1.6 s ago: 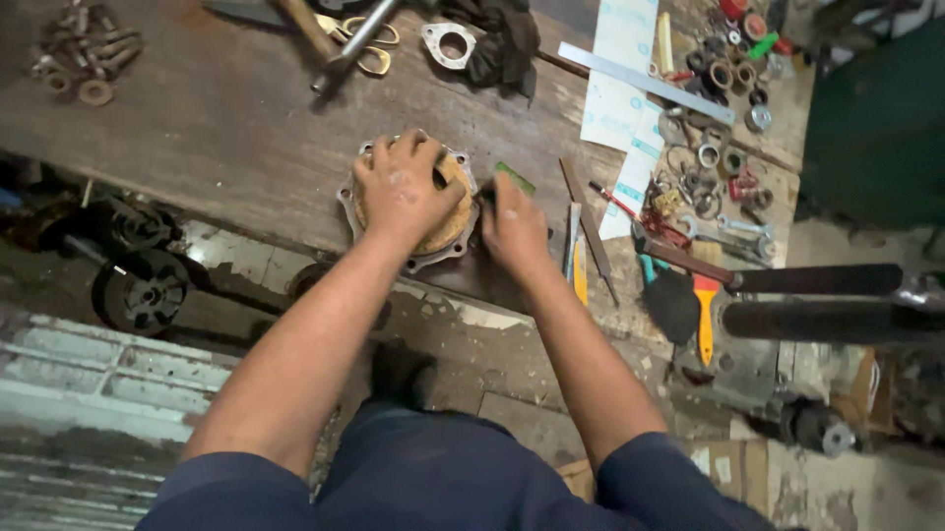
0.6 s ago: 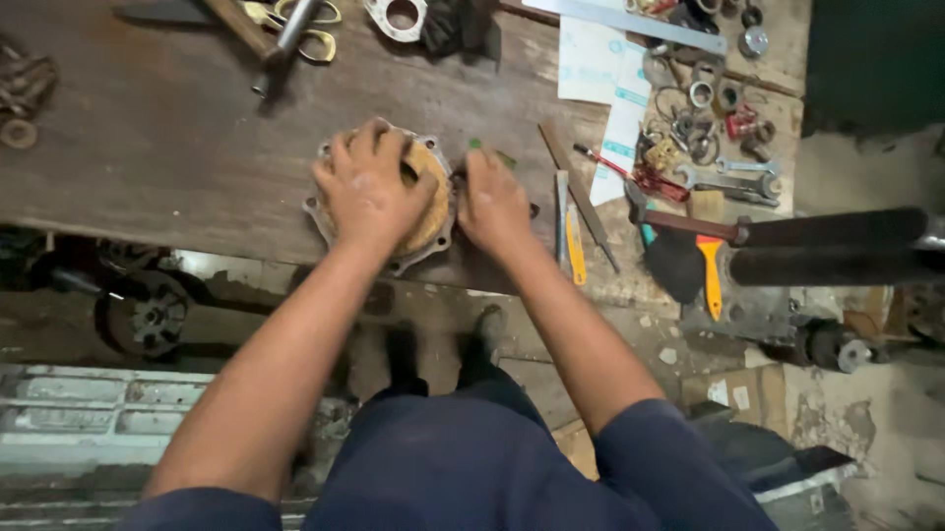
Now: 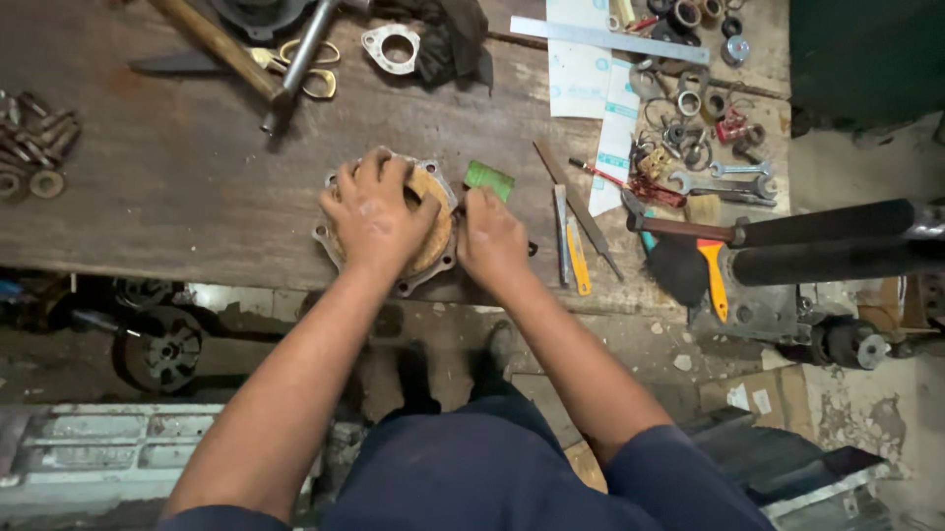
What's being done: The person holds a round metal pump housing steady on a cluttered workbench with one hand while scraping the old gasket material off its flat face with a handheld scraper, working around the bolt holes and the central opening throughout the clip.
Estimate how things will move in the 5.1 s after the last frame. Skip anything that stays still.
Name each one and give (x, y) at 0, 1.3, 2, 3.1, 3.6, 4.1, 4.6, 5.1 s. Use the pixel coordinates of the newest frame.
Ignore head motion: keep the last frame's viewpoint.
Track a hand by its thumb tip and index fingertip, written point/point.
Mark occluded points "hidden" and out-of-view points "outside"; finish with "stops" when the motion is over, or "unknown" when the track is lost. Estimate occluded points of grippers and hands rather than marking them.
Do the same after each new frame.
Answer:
small dark handheld scraper: (462, 208) (464, 206) (463, 206) (458, 195) (469, 218) (470, 226) (480, 234) (487, 233)
left hand: (434, 205)/(406, 167) (434, 205)/(407, 166) (437, 205)/(408, 165) (434, 203)/(408, 164) (435, 203)/(409, 165) (440, 201)/(413, 166) (445, 197)/(416, 160) (451, 197)/(420, 161)
right hand: (468, 214)/(475, 182) (467, 210)/(473, 190) (468, 213)/(474, 193) (463, 203)/(466, 176) (468, 217)/(469, 193) (474, 221)/(479, 206) (481, 225)/(486, 213) (489, 226)/(495, 209)

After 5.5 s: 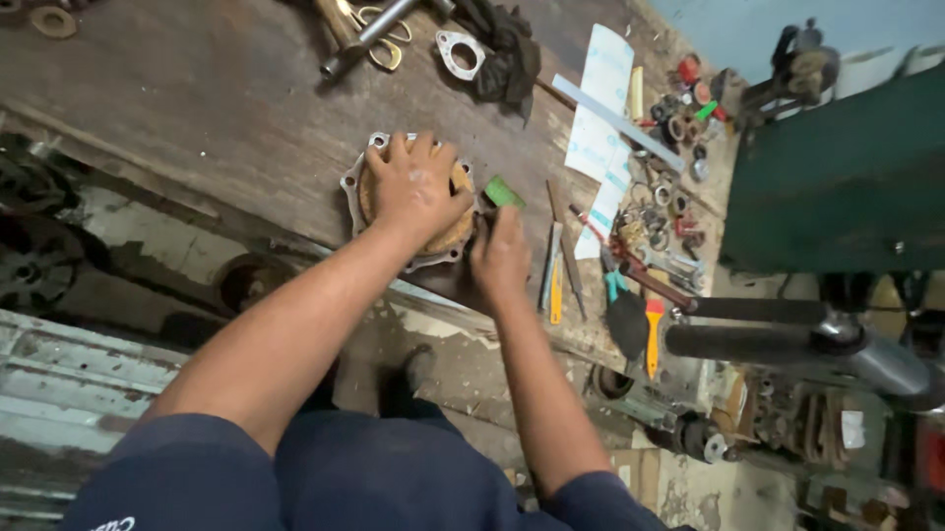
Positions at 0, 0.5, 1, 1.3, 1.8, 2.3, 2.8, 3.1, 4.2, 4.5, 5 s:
round rusty metal pump housing: (411, 199) (409, 196) (400, 200) (400, 201) (402, 199) (400, 196) stops
small dark handheld scraper: (486, 226) (515, 291) (484, 208) (477, 206) (484, 208) (482, 207) (477, 215) (474, 223) (492, 232) (472, 224) (468, 238)
left hand: (467, 196)/(448, 159) (462, 182)/(435, 142) (459, 185)/(429, 142) (456, 186)/(428, 145) (458, 189)/(428, 146) (457, 187)/(434, 144) (454, 190)/(435, 145) (455, 190)/(434, 146) (451, 186)/(428, 139) stops
right hand: (477, 230)/(491, 225) (504, 292)/(508, 279) (478, 207)/(495, 194) (475, 204)/(490, 191) (479, 209)/(491, 197) (475, 219)/(490, 198) (472, 230)/(486, 212) (472, 233)/(483, 216) (480, 234)/(488, 222) (469, 218)/(481, 205) (468, 229)/(481, 216)

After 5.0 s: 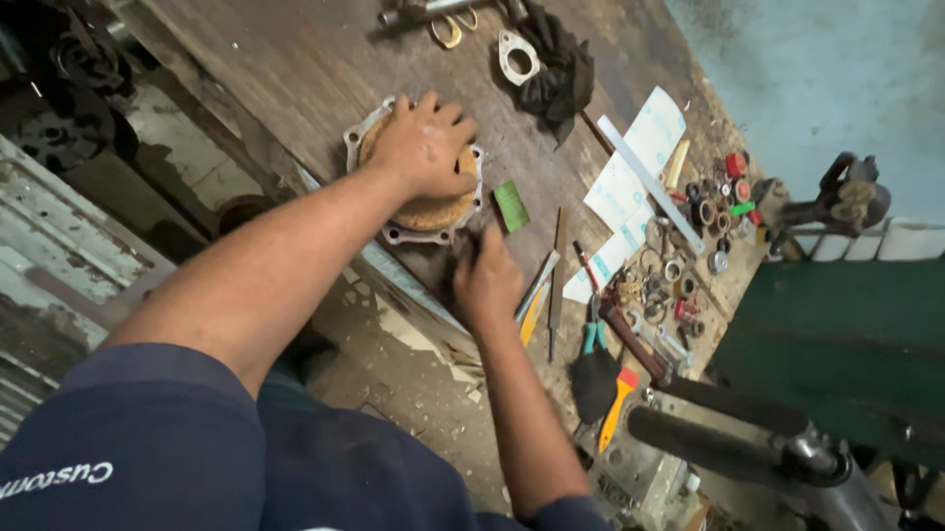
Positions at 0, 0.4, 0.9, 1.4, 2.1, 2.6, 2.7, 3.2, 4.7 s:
small dark handheld scraper: (470, 243) (482, 229) (482, 227) (484, 226) (485, 225) (493, 257) (508, 260) (483, 222) (472, 219)
left hand: (470, 186)/(464, 134) (468, 186)/(465, 136) (470, 187)/(465, 137) (472, 188)/(465, 138) (470, 184)/(463, 135) (468, 140)/(447, 95) (468, 142)/(447, 95) (462, 167)/(475, 133) (461, 163)/(465, 139)
right hand: (473, 235)/(489, 227) (468, 235)/(486, 228) (468, 235)/(485, 229) (468, 229)/(484, 228) (471, 236)/(490, 229) (479, 250)/(491, 248) (490, 256)/(502, 252) (472, 224)/(499, 211) (459, 228)/(478, 223)

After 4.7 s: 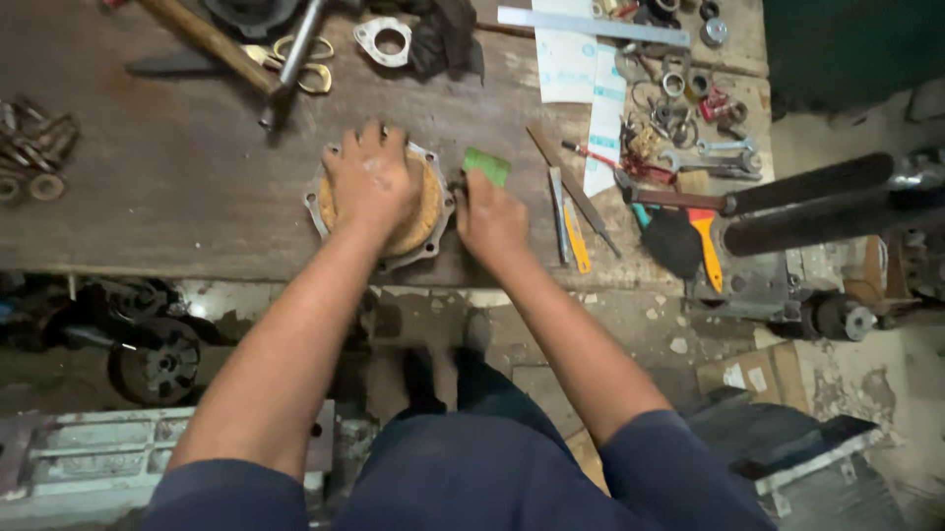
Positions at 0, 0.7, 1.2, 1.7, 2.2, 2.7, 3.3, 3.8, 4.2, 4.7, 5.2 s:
round rusty metal pump housing: (380, 201) (378, 201) (383, 201) (388, 199) (390, 197) (392, 195) (391, 187) (392, 204) stops
small dark handheld scraper: (461, 192) (464, 203) (464, 215) (469, 218) (470, 218) (473, 212) (525, 220) (486, 185) (483, 197) (481, 199) (481, 210)
left hand: (413, 161)/(399, 138) (428, 171)/(427, 146) (438, 174)/(432, 150) (440, 173)/(434, 150) (441, 171)/(432, 151) (445, 169)/(437, 149) (441, 156)/(429, 131) (420, 152)/(392, 127) (422, 153)/(392, 127) stops
right hand: (457, 207)/(468, 191) (455, 214)/(470, 205) (459, 220)/(471, 211) (464, 221)/(474, 212) (466, 221)/(477, 214) (470, 221)/(481, 214) (505, 224)/(515, 222) (477, 187)/(492, 173) (475, 196)/(486, 187) (475, 196)/(487, 187) (473, 204)/(485, 196)

